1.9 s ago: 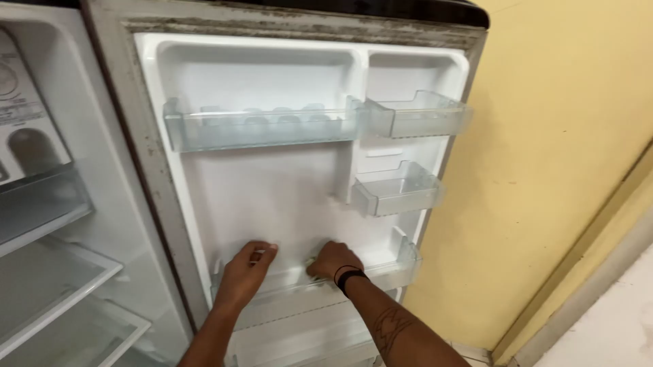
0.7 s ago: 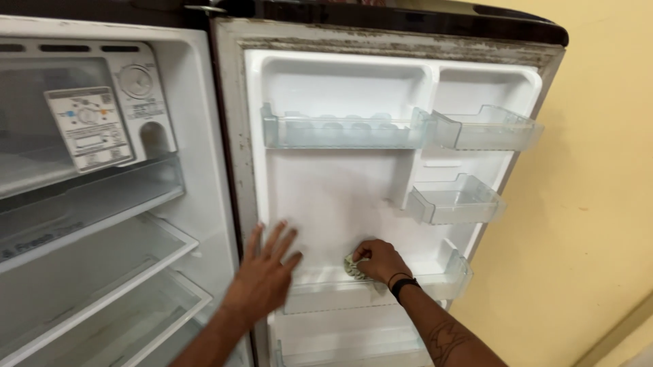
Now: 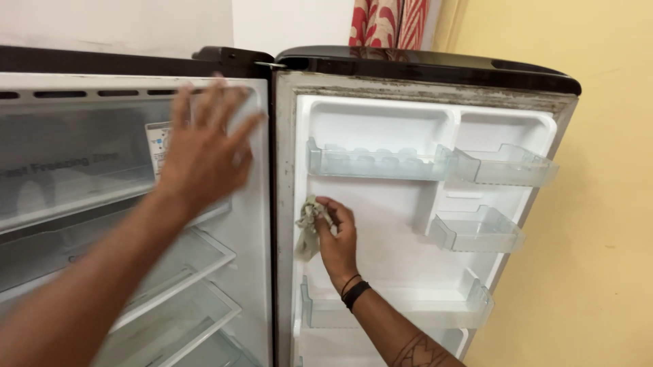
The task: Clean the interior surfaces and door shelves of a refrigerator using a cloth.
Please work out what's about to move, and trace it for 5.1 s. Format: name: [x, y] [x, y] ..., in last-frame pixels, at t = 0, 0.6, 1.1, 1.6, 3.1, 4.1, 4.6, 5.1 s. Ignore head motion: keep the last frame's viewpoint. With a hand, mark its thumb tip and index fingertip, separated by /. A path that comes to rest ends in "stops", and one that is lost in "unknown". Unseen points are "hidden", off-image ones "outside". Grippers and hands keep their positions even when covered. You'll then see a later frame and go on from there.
crumpled pale green cloth: [309, 224] [264, 162] [261, 94] [282, 84] [284, 96] [300, 90] [294, 165] [293, 96]
left hand: [249, 150]/[259, 111] [164, 93]/[151, 46] [167, 92]/[154, 46] [180, 93]/[156, 46] [185, 91]/[162, 47] [310, 103]/[296, 77] [296, 178]/[291, 159] [294, 112]/[285, 72]
right hand: [318, 215]/[318, 201] [271, 193]/[262, 186] [279, 111]/[263, 104] [296, 109]/[285, 80] [297, 116]/[285, 83] [297, 129]/[295, 60] [315, 124]/[293, 87] [309, 125]/[288, 72]

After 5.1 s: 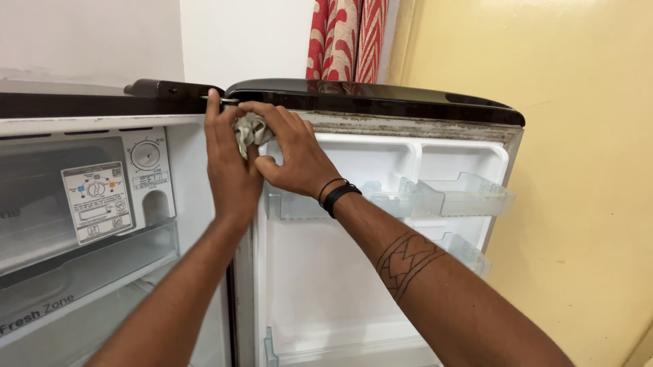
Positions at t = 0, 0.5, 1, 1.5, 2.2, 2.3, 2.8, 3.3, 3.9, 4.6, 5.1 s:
crumpled pale green cloth: [250, 131] [251, 229] [245, 157] [251, 259] [226, 176] [224, 134] [253, 123] [258, 118] [252, 115] [256, 116] [276, 118]
left hand: [252, 147]/[241, 106] [247, 252]/[247, 215] [250, 176]/[230, 132] [232, 277]/[244, 252] [226, 190]/[214, 167] [239, 152]/[226, 138] [174, 136]/[171, 103] [115, 132]/[68, 103] [113, 123]/[84, 111] [114, 121]/[88, 113] [129, 124]/[95, 114]
right hand: [268, 161]/[243, 106] [270, 160]/[245, 141] [265, 159]/[247, 138] [267, 161]/[249, 147] [260, 163]/[243, 139] [258, 169]/[237, 113] [261, 144]/[255, 112] [245, 148]/[243, 131] [257, 143]/[244, 131] [261, 144]/[234, 130] [288, 136]/[276, 123]

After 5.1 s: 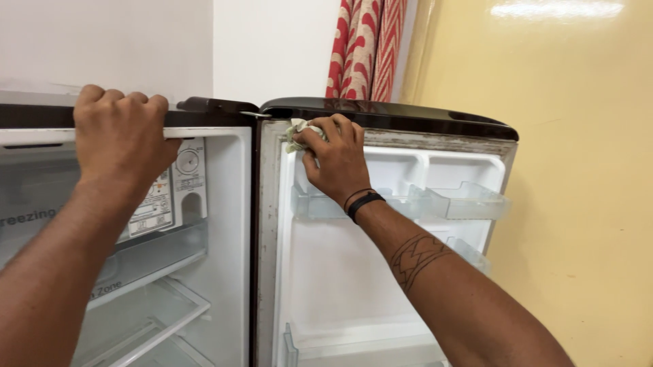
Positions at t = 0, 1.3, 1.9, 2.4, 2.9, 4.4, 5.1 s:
crumpled pale green cloth: [302, 135] [360, 131] [337, 144] [333, 163] [327, 184] [314, 196] [302, 206]
left hand: [175, 139]/[149, 130] [171, 140]/[141, 136] [165, 142]/[144, 131] [171, 132]/[150, 127] [167, 139]/[146, 130] [311, 204]/[312, 179] [309, 212]/[292, 187]
right hand: [311, 151]/[301, 139] [366, 146]/[355, 130] [346, 163]/[332, 149] [323, 169]/[332, 147] [332, 182]/[321, 178] [328, 186]/[343, 198] [330, 186]/[344, 198]

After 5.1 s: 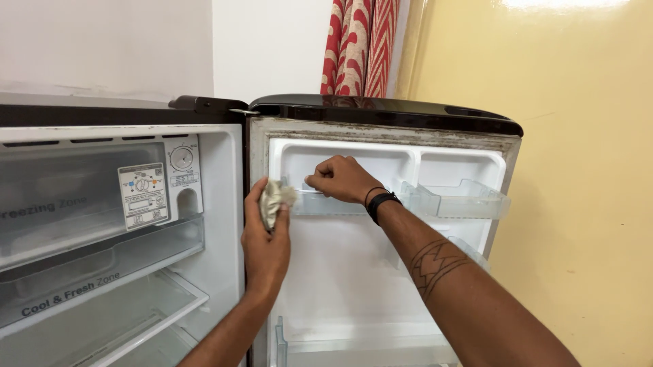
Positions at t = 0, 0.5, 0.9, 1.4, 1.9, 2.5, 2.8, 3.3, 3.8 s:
crumpled pale green cloth: [276, 201] [313, 183] [357, 127] [330, 137] [327, 139] [327, 139] [354, 134] [310, 161] [310, 161]
left hand: [282, 207]/[266, 183] [306, 198]/[294, 144] [332, 189]/[304, 143] [333, 195]/[317, 194] [333, 198]/[318, 195] [333, 200]/[318, 196] [332, 200]/[317, 195] [331, 200]/[317, 195] [329, 192]/[294, 151]
right hand: [309, 181]/[325, 194] [310, 163]/[305, 169] [335, 138]/[351, 121] [346, 156]/[322, 117] [345, 159]/[326, 129] [337, 155]/[326, 130] [364, 141]/[382, 110] [323, 167]/[318, 138] [315, 162]/[316, 161]

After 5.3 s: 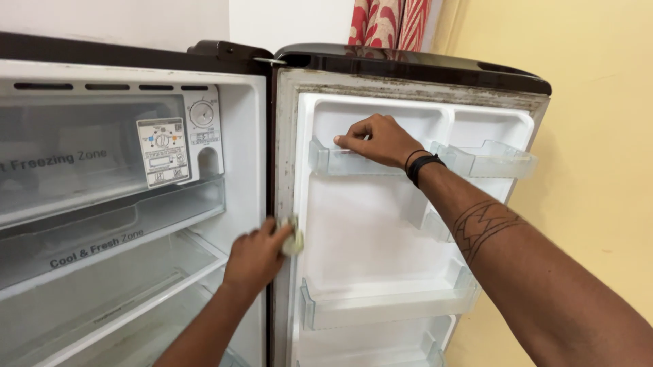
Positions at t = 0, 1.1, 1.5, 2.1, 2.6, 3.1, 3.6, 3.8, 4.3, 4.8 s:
crumpled pale green cloth: [291, 236] [135, 213] [37, 244] [2, 154] [33, 151] [69, 211] [98, 203] [106, 204] [100, 122] [113, 114]
left hand: [281, 256]/[289, 229] [115, 238]/[130, 197] [14, 269]/[23, 230] outside [43, 175]/[27, 138] [60, 232]/[65, 191] [79, 231]/[101, 183] [90, 229]/[110, 182] [98, 137]/[71, 112] [127, 114]/[93, 96]
right hand: [337, 142]/[352, 155] [341, 134]/[350, 153] [338, 133]/[345, 153] [355, 132]/[354, 156] [358, 131]/[354, 157] [353, 136]/[351, 156] [354, 139]/[352, 160] [354, 138]/[352, 159] [356, 138]/[354, 158] [280, 174]/[278, 146]

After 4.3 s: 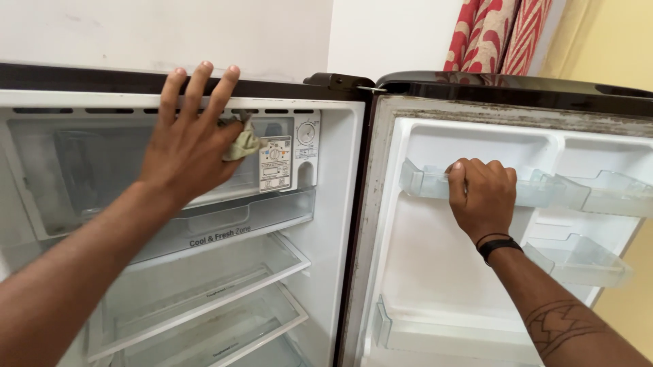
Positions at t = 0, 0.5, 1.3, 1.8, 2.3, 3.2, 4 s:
crumpled pale green cloth: [243, 140] [253, 134] [302, 157] [280, 197] [264, 146] [236, 200] [224, 216]
left hand: [240, 151]/[226, 131] [263, 134]/[242, 119] [246, 140]/[239, 129] [241, 135]/[237, 126] [246, 160]/[241, 137] [220, 228]/[241, 214] [211, 238]/[228, 219]
right hand: [459, 165]/[453, 184] [378, 193]/[380, 168] [301, 165]/[299, 142] [281, 207]/[280, 184] [259, 146]/[253, 143] [429, 163]/[442, 190] [432, 159]/[441, 191]

